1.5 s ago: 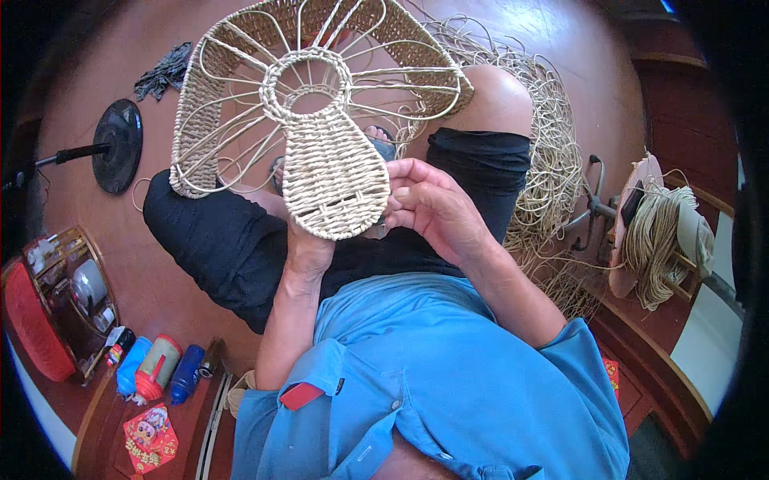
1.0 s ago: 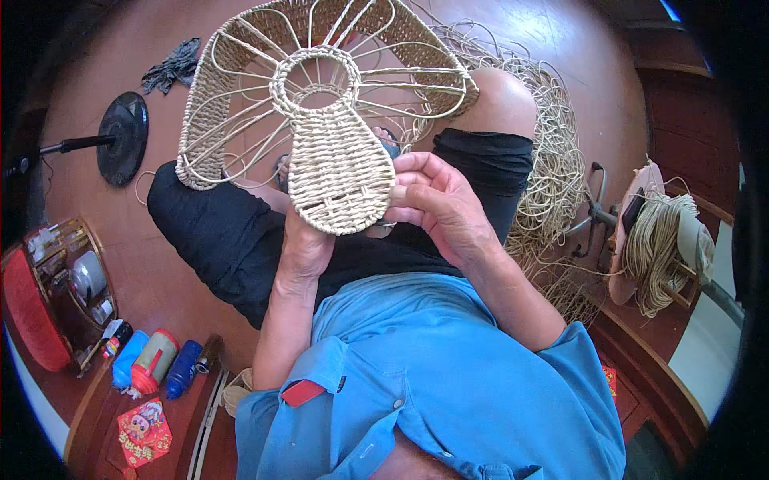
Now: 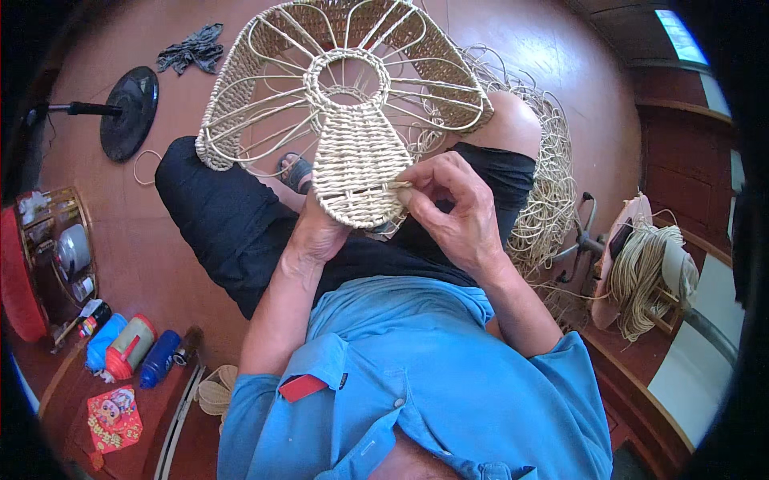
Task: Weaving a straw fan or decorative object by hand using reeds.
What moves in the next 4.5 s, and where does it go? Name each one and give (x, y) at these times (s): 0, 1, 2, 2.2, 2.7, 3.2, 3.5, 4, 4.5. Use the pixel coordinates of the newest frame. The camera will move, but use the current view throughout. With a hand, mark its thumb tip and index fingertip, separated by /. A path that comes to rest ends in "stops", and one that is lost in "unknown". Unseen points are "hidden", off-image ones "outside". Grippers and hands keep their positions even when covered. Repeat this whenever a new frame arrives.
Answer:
left hand: (355, 188)/(368, 159) (301, 193)/(305, 182) (376, 226)/(376, 194) (378, 225)/(378, 192) (314, 201)/(318, 186) (325, 214)/(329, 201) (312, 203)/(316, 188) (363, 204)/(363, 172) (347, 199)/(362, 176)
right hand: (412, 190)/(407, 176) (407, 183)/(404, 178) (398, 197)/(406, 186) (397, 199)/(404, 187) (395, 196)/(398, 185) (405, 204)/(390, 189) (405, 204)/(392, 191) (395, 188)/(390, 177) (389, 197)/(387, 186)

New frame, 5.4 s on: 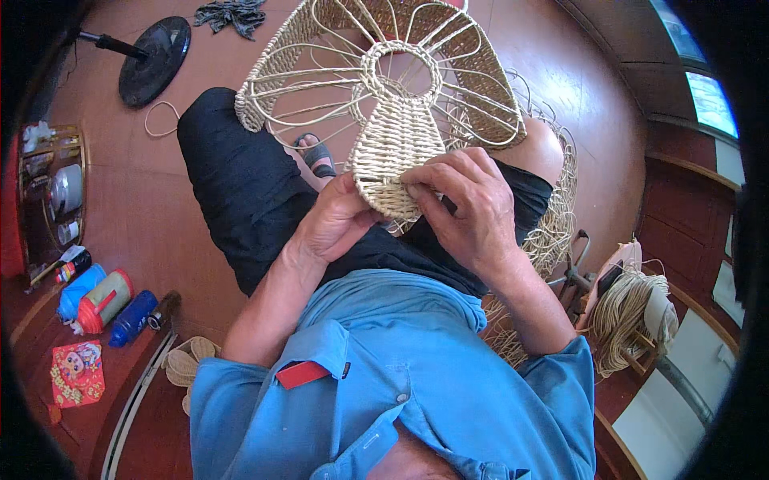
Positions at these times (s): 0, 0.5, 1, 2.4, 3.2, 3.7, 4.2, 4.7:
left hand: (380, 187)/(396, 165) (377, 182)/(397, 167) (351, 166)/(371, 156) (361, 185)/(370, 169) (364, 193)/(372, 181) (367, 191)/(371, 180) (370, 192)/(374, 181) (346, 184)/(355, 178)
right hand: (419, 190)/(416, 178) (409, 185)/(413, 170) (391, 186)/(396, 172) (384, 218)/(376, 189) (385, 215)/(381, 186) (383, 216)/(383, 188) (378, 217)/(383, 192) (406, 212)/(428, 174)

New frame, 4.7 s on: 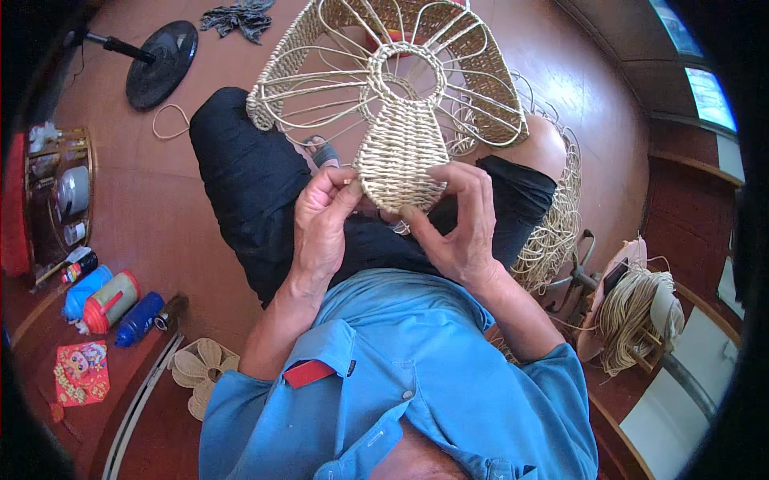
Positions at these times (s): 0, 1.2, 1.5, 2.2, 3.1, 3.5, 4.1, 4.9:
left hand: (356, 181)/(364, 176) (350, 183)/(352, 177) (347, 185)/(352, 179) (358, 188)/(351, 179) (351, 192)/(360, 175) (360, 175)/(358, 173) (371, 162)/(364, 188) (368, 160)/(362, 187)
right hand: (414, 208)/(435, 170) (394, 191)/(384, 163) (387, 192)/(380, 164) (388, 194)/(376, 168) (387, 193)/(375, 173) (385, 190)/(375, 172) (391, 189)/(379, 172) (426, 154)/(407, 143)

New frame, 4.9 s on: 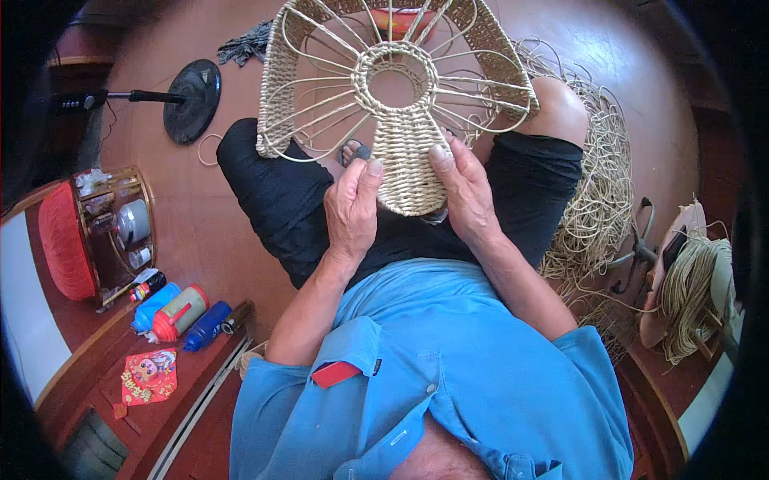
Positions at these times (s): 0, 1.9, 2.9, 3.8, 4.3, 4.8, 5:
woven straw frame with petal-shaped spokes: (394, 85) (396, 81) (398, 82) (397, 81) (373, 74) (359, 73) (362, 65)
left hand: (377, 162)/(381, 188) (374, 164)/(392, 181) (287, 136)/(277, 134) (343, 166)/(344, 150) (322, 134)/(319, 127) (400, 76)/(400, 63) (430, 81)/(434, 62)
right hand: (435, 145)/(419, 136) (438, 162)/(430, 139) (436, 168)/(429, 142) (442, 162)/(429, 137) (485, 107)/(451, 98) (433, 114)/(439, 61) (413, 104)/(434, 93)

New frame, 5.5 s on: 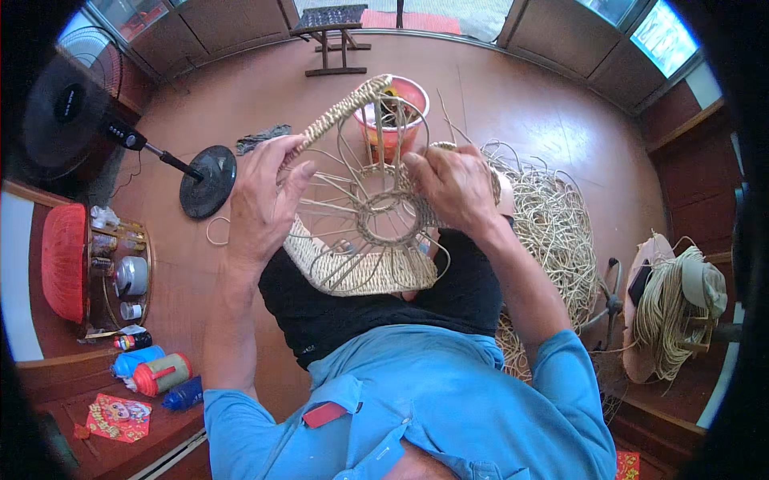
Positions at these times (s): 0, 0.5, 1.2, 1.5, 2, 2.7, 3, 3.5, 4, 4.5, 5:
long straw cord: hidden hidden hidden hidden hidden hidden hidden hidden (512, 258) (436, 252) (430, 321)
left hand: (306, 157)/(301, 136) (287, 186)/(286, 169) (287, 200)/(279, 183) (275, 195)/(277, 180) (278, 185)/(279, 169) (240, 204)/(244, 195) (249, 198)/(249, 189) (295, 203)/(296, 192) (509, 277)/(511, 251) (230, 263)/(235, 271) (126, 267)/(127, 259)
right hand: (409, 157)/(423, 171) (393, 173)/(398, 175) (407, 167)/(411, 164) (403, 172)/(398, 168) (395, 167)/(404, 165) (528, 253)/(528, 253) (521, 281)/(521, 275) (476, 260)/(478, 256) (534, 237)/(528, 219) (592, 209)/(587, 202) (581, 190)/(573, 190)

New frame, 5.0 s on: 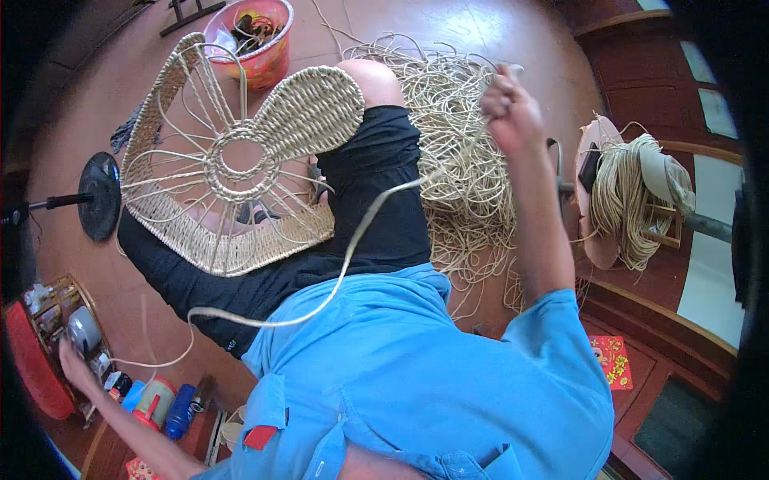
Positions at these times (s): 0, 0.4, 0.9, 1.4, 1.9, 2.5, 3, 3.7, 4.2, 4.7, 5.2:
long straw cord: (342, 274) (258, 204) (231, 225) (198, 309) (182, 360) (155, 320) (165, 314) (151, 276) stops
left hand: (66, 342)/(64, 333) (241, 235)/(250, 210) (94, 379)/(102, 385) (242, 249)/(222, 201) (232, 210)/(237, 193) (173, 153)/(168, 145) (181, 145)/(179, 143) (250, 233)/(251, 225) (235, 121)/(226, 117) (240, 133)/(236, 119) (226, 119)/(225, 103)
right hand: (506, 70)/(495, 72) (258, 173)/(239, 179) (495, 56)/(484, 55) (262, 185)/(252, 207) (246, 155)/(238, 172) (235, 137)/(200, 93) (230, 136)/(202, 91) (265, 129)/(252, 125) (244, 97)/(244, 84) (251, 103)/(251, 87) (252, 110)/(230, 72)

